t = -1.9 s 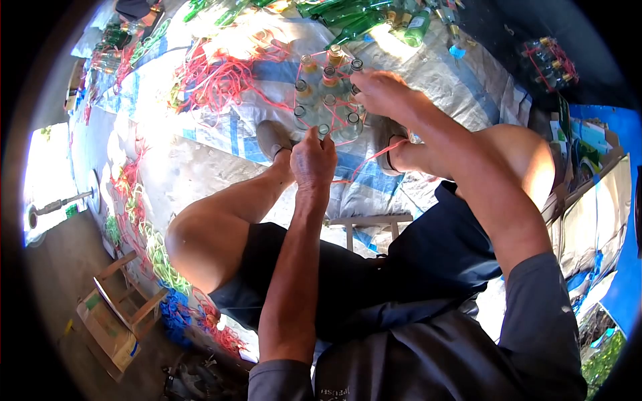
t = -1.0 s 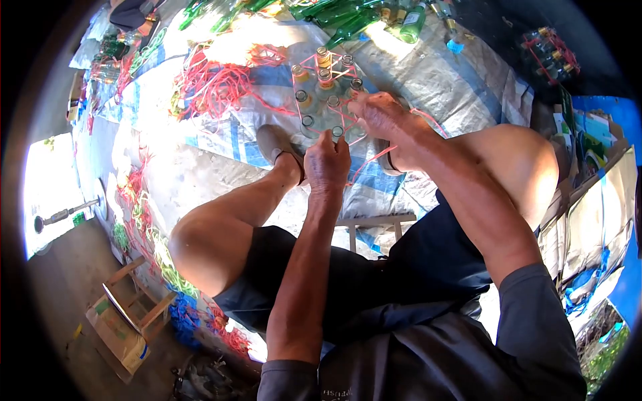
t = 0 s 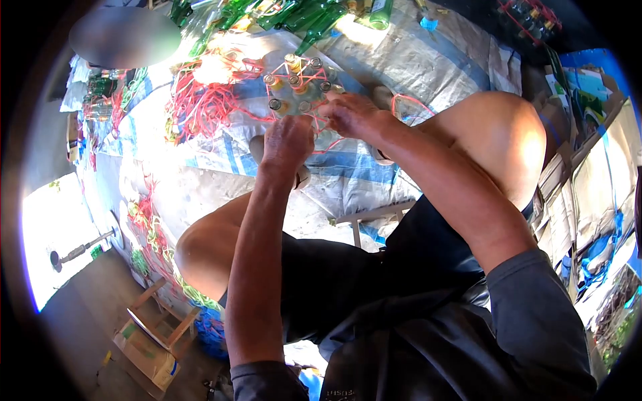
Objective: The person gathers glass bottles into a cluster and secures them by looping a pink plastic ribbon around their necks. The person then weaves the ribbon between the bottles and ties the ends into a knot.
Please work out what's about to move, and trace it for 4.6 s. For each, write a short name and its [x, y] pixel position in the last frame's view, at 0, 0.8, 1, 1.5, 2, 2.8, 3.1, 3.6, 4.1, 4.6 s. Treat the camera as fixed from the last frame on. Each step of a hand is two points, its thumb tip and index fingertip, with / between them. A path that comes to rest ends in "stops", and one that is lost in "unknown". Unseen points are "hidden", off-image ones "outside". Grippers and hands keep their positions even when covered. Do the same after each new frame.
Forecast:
bundle of clear glass bottles: [300, 93] [299, 98] [299, 99] [297, 101] [281, 98] [256, 112] [263, 107] [267, 109] [262, 113] [258, 117]
pink plastic ribbon: [315, 118] [314, 122] [314, 124] [314, 127] [311, 140] [304, 137] [299, 141] stops
left hand: [307, 129]/[306, 131] [303, 126]/[299, 127] [301, 128]/[297, 130] [299, 135]/[296, 138] [299, 141]/[302, 144] [300, 143]/[305, 145] [301, 143]/[305, 145] [301, 139]/[304, 144] [297, 138]/[300, 146] [296, 137]/[298, 144]
right hand: [329, 123]/[327, 117] [329, 126]/[323, 116] [328, 127]/[324, 117] [324, 125]/[325, 118] [319, 124]/[304, 109] [301, 128]/[295, 128] [296, 136]/[292, 134] [301, 134]/[294, 136] stops

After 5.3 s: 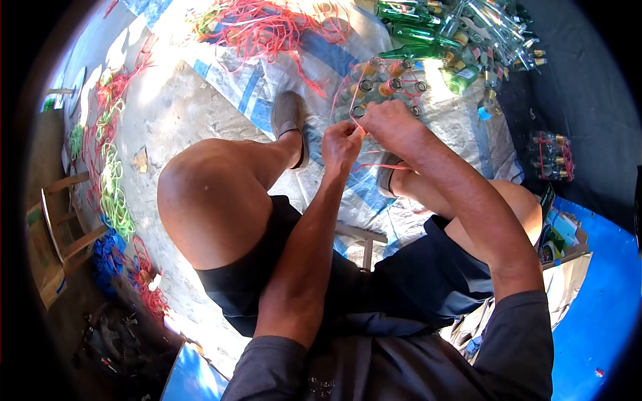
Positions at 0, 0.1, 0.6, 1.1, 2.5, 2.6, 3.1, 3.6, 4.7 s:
bundle of clear glass bottles: [377, 96] [377, 96] [377, 96] [377, 96] [377, 96] [377, 96] [378, 102] [394, 102] [409, 108]
pink plastic ribbon: [361, 129] [362, 130] [367, 133] [369, 132] [374, 127] [374, 127] [372, 125] [374, 122] [383, 124]
left hand: [361, 128]/[358, 131] [363, 128]/[359, 132] [367, 127]/[360, 134] [364, 128]/[365, 133] [363, 129]/[369, 128] [363, 130]/[370, 128] [361, 129]/[364, 127] [356, 126]/[350, 117] [358, 121]/[358, 106]
right hand: [380, 127]/[373, 125] [383, 128]/[375, 125] [388, 127]/[386, 120] [396, 118]/[399, 119] [400, 102]/[395, 97] [397, 100]/[394, 97] [395, 99]/[389, 97] [399, 115]/[395, 110] [398, 143]/[402, 133]

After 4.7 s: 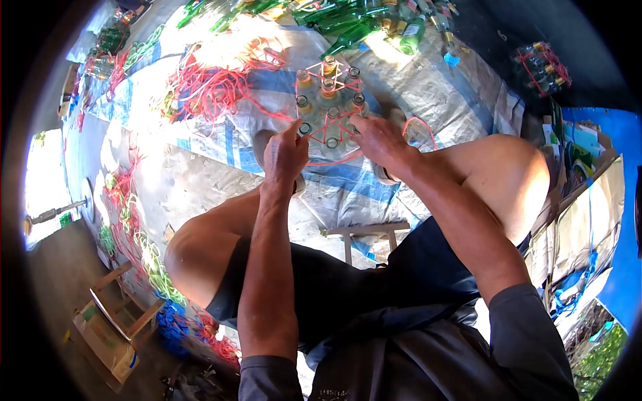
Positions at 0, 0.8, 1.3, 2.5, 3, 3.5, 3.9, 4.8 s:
bundle of clear glass bottles: [329, 106] [330, 113] [328, 126] [332, 124] [329, 128] [327, 130] [325, 131] [315, 135]
pink plastic ribbon: [332, 127] [348, 130] [355, 137] [350, 141] [347, 145] [343, 164] [340, 161] [337, 158]
left hand: [306, 137]/[302, 123] [335, 154]/[328, 141] [351, 162]/[344, 159] [339, 142]/[334, 141] [334, 154]/[331, 153] [334, 165]/[333, 164] stops
right hand: [355, 136]/[355, 125] [375, 117]/[362, 113] [366, 128]/[356, 119] [368, 146]/[362, 147] [364, 150]/[366, 148] [361, 150]/[362, 148] [362, 149]/[362, 147] [354, 136]/[348, 137]

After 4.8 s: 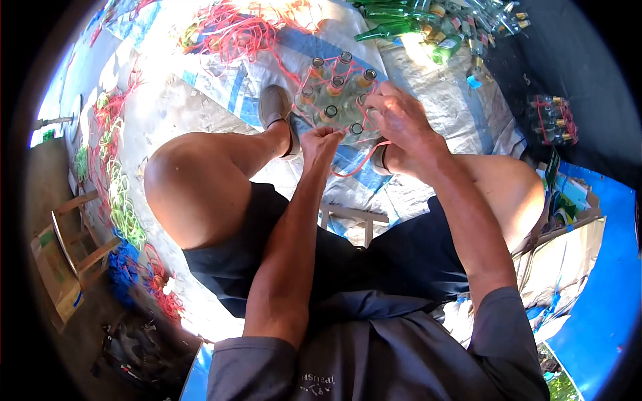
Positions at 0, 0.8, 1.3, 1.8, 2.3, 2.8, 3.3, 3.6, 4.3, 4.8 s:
pink plastic ribbon: [349, 128] [343, 124] [340, 125] [338, 120] [343, 118] [352, 116] stops
left hand: [344, 130]/[341, 135] [342, 127]/[339, 132] [338, 124]/[336, 130] [337, 120]/[334, 129] [342, 119]/[340, 126] [346, 120]/[346, 126] [346, 120]/[346, 125] [345, 120]/[346, 124] [339, 124]/[341, 124] [335, 123]/[326, 121]
right hand: [377, 111]/[371, 110] [355, 124]/[343, 128] [353, 124]/[342, 129] [356, 124]/[346, 127] [363, 114]/[356, 113] [374, 114]/[370, 104] [377, 91]/[377, 87] [374, 86]/[374, 84] [371, 90]/[368, 87] [381, 125]/[383, 118]

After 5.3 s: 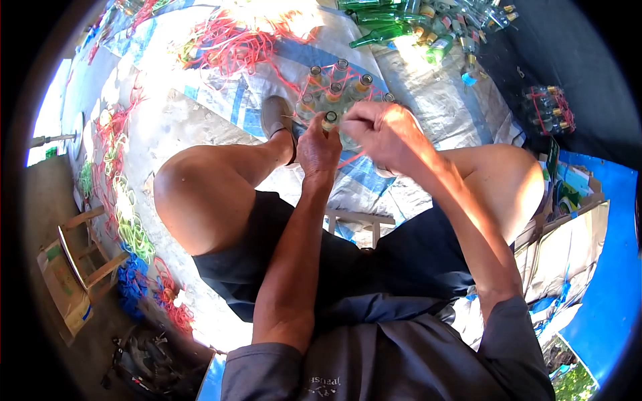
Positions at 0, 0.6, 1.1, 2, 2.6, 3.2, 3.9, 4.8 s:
pink plastic ribbon: [348, 158] [356, 125] [355, 124] [354, 124] [341, 152] [349, 124] [348, 120] [350, 114]
left hand: [335, 130]/[325, 117] [333, 127]/[326, 115] [334, 127]/[326, 114] [334, 126]/[326, 113] [332, 126]/[325, 115] [333, 125]/[324, 121] [327, 116]/[328, 116] [341, 102]/[339, 100]
right hand: [346, 125]/[347, 123] outside outside outside [352, 140]/[356, 113] [350, 135]/[363, 109] [355, 134]/[363, 107] [356, 134]/[364, 108]

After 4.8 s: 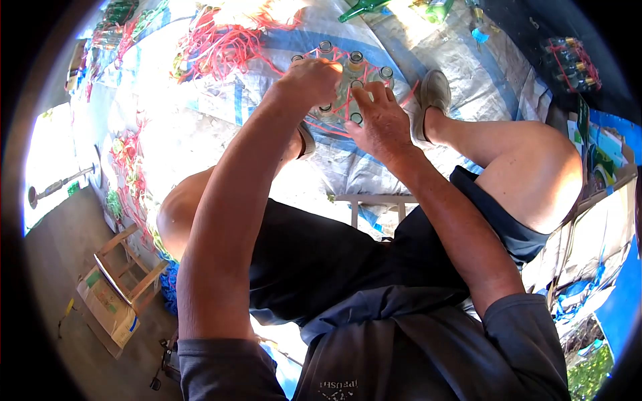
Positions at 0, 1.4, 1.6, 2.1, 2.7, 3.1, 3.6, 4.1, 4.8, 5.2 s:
pink plastic ribbon: [343, 100] [339, 117] [334, 115] [336, 114] [353, 119] [346, 124] [333, 125] [324, 122] [318, 121] [317, 120]
left hand: [330, 90]/[328, 87] [312, 107]/[308, 114] [312, 107]/[314, 114] [314, 109]/[318, 113] [337, 123]/[340, 128] [334, 127]/[338, 128] [330, 127]/[332, 128] [325, 121]/[325, 128] [323, 117]/[327, 122] [325, 114]/[329, 118]
right hand: [353, 122]/[355, 92] [352, 122]/[352, 93] [347, 123]/[350, 100] [352, 127]/[359, 115] [377, 118]/[372, 104] [365, 109]/[357, 95] [331, 116]/[332, 115] [329, 120]/[324, 124] [337, 115]/[336, 114] [337, 111]/[336, 109]

